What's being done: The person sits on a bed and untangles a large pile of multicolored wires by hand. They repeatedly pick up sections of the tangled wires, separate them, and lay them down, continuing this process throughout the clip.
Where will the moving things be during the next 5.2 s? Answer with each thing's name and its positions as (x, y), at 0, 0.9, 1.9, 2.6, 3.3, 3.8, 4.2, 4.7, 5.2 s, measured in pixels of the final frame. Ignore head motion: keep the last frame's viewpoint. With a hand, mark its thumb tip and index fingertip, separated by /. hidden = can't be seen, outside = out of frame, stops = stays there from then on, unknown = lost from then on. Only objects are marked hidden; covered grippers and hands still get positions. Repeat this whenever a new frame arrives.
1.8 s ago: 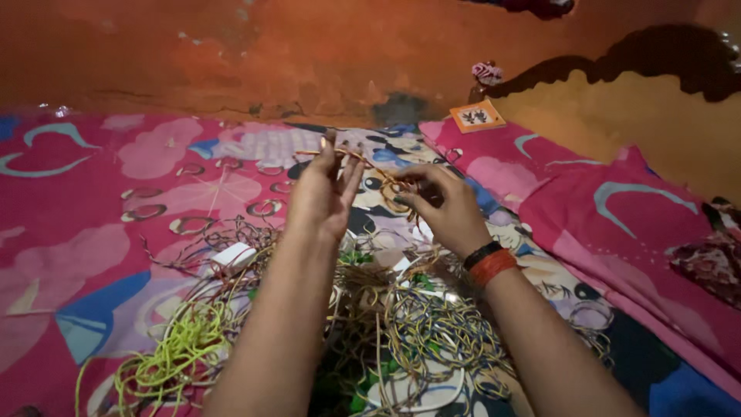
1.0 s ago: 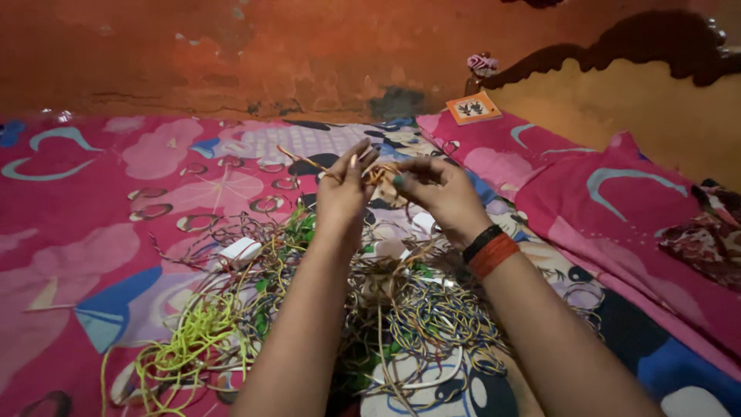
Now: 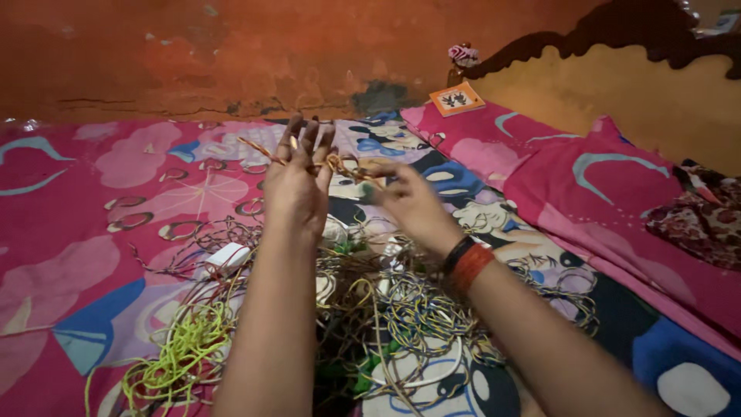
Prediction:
orange and red twisted wire: (344, 169) (364, 182) (376, 174) (380, 193) (408, 187) (419, 183) (391, 183) (374, 171) (362, 177)
left hand: (298, 138)/(299, 120) (333, 153)/(337, 137) (309, 161)/(319, 151) (351, 177)/(327, 160) (391, 181)/(378, 172) (399, 184)/(406, 192) (366, 191)/(356, 179) (342, 167)/(337, 164) (325, 167)/(322, 152)
right hand: (370, 195)/(373, 172) (402, 177)/(392, 154) (447, 188)/(447, 191) (468, 180)/(468, 188) (425, 189)/(428, 178) (453, 180)/(453, 171) (446, 190)/(431, 182) (417, 192)/(413, 185) (404, 186)/(407, 183)

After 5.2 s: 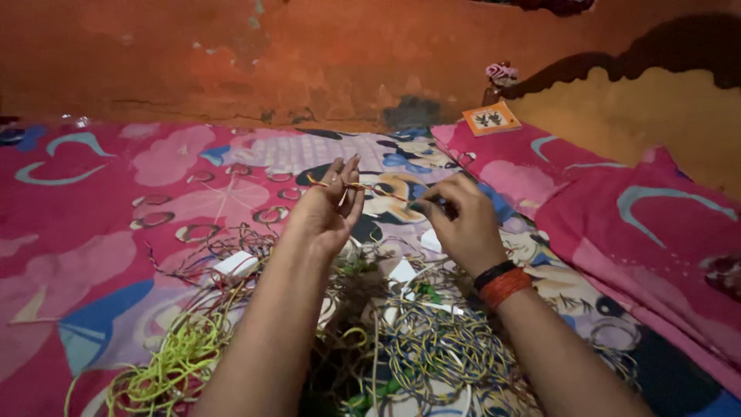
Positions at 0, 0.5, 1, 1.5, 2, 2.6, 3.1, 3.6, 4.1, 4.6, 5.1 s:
orange and red twisted wire: (376, 190) (373, 184) (383, 189) (385, 179) (371, 178) (398, 189) (396, 196) (376, 182) (394, 190) (387, 196) (392, 190)
left hand: (339, 176)/(339, 159) (337, 169)/(339, 150) (320, 159)/(331, 150) (337, 166)/(340, 147) (334, 170)/(330, 149) (345, 170)/(377, 177) (351, 180)/(361, 166) (341, 177)/(342, 161) (379, 179)/(386, 170) (376, 188)/(383, 164) (322, 172)/(370, 191)
right hand: (419, 204)/(424, 201) (420, 193)/(418, 202) (429, 202)/(435, 198) (446, 184)/(444, 209) (419, 198)/(425, 195) (436, 189)/(447, 186) (447, 195)/(447, 204) (437, 185)/(441, 184) (424, 199)/(428, 187) (417, 220)/(402, 221) (467, 207)/(452, 193)

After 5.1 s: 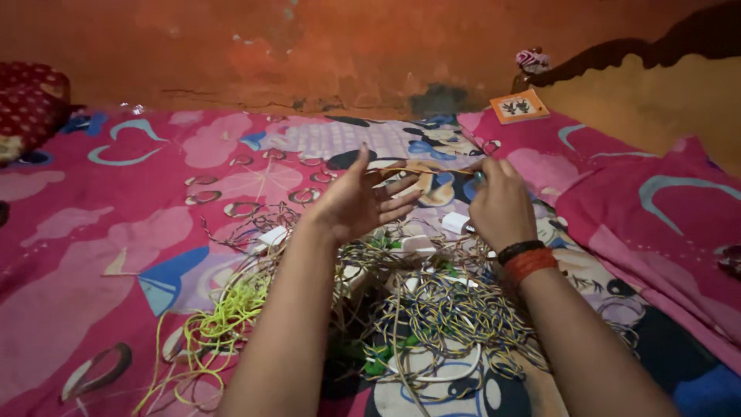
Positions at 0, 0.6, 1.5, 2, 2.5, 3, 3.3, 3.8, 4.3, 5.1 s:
orange and red twisted wire: (423, 170) (424, 181) (437, 160) (393, 160) (430, 182) (409, 176) (412, 179) (396, 178) (403, 175) (437, 196)
left hand: (364, 154)/(403, 171) (403, 167)/(418, 171) (423, 157)/(425, 133) (354, 148)/(336, 136) (415, 167)/(417, 148) (384, 159)/(401, 153) (391, 158)/(410, 151) (388, 146)/(397, 130) (384, 157)/(395, 141) (381, 168)/(394, 165)
right hand: (488, 186)/(475, 173) (437, 189)/(449, 174) (466, 155)/(458, 185) (437, 182)/(439, 173) (453, 176)/(453, 178) (436, 189)/(435, 175) (451, 176)/(451, 174) (414, 188)/(421, 187) (438, 180)/(438, 177) (480, 226)/(484, 220)

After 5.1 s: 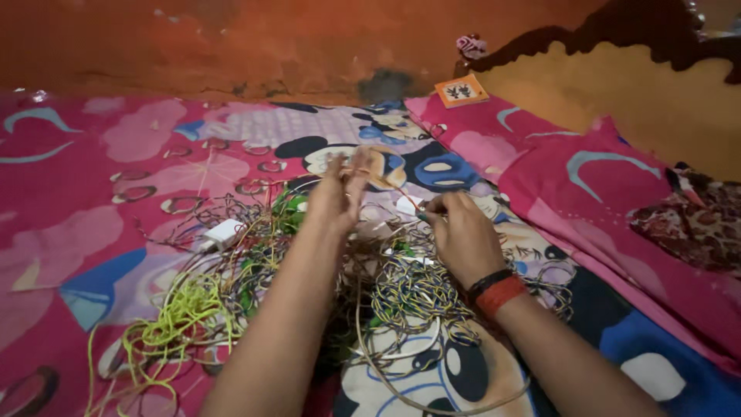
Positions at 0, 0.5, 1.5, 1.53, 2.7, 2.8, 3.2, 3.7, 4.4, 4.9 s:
orange and red twisted wire: (391, 186) (384, 226) (367, 235) (366, 237) (369, 236) (369, 241) (356, 247) (364, 254) (355, 239) (376, 238)
left hand: (335, 161)/(348, 158) (366, 205)/(382, 209) (354, 226)/(361, 205) (354, 226)/(361, 205) (364, 245)/(374, 224) (360, 244)/(372, 224) (332, 222)/(336, 209) (334, 231)/(341, 213) (337, 228)/(336, 220) (338, 228)/(336, 217)
right hand: (433, 214)/(437, 208) (421, 230)/(422, 219) (399, 249)/(412, 266) (398, 249)/(408, 265) (393, 253)/(391, 262) (388, 260)/(384, 271) (376, 264)/(384, 245) (398, 251)/(398, 252) (378, 251)/(377, 239) (407, 245)/(409, 235)

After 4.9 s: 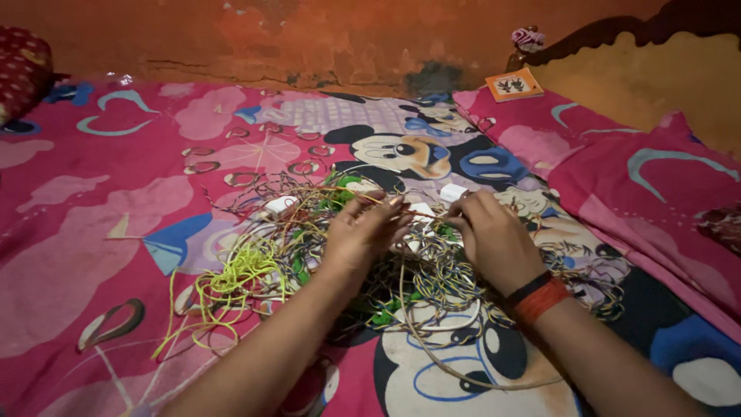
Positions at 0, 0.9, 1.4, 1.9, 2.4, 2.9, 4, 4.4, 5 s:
orange and red twisted wire: (421, 214) (419, 211) (417, 221) (417, 224) (409, 221) (393, 147) (369, 147) (370, 144) (372, 162)
left hand: (387, 203)/(384, 195) (386, 208)/(383, 186) (398, 213)/(406, 218) (390, 211)/(404, 216) (392, 204)/(398, 217) (364, 132)/(372, 139) (326, 117)/(330, 112) (325, 120)/(328, 115) (337, 149)/(352, 150)
right hand: (451, 222)/(454, 213) (450, 210)/(452, 239) (434, 233)/(440, 220) (446, 233)/(441, 233) (423, 243)/(418, 237) (409, 156)/(419, 149) (397, 163)/(393, 161) (406, 151)/(404, 147) (391, 167)/(387, 178)

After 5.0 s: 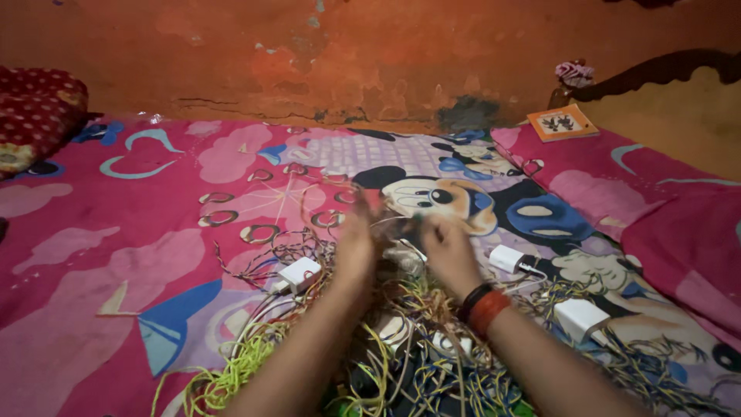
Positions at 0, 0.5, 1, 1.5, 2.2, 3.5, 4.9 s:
orange and red twisted wire: (396, 220) (382, 232) (390, 230) (396, 249) (423, 314) (368, 242) (381, 268)
left hand: (354, 205)/(373, 204) (363, 219)/(386, 212) (362, 219)/(393, 209) (368, 224)/(397, 209) (400, 297)/(416, 278) (314, 226)/(316, 212) (363, 258)/(369, 237)
right hand: (419, 228)/(415, 240) (394, 243)/(401, 242) (412, 232)/(400, 241) (422, 256)/(426, 252) (447, 318)/(449, 320) (407, 283)/(401, 268) (420, 301)/(399, 254)

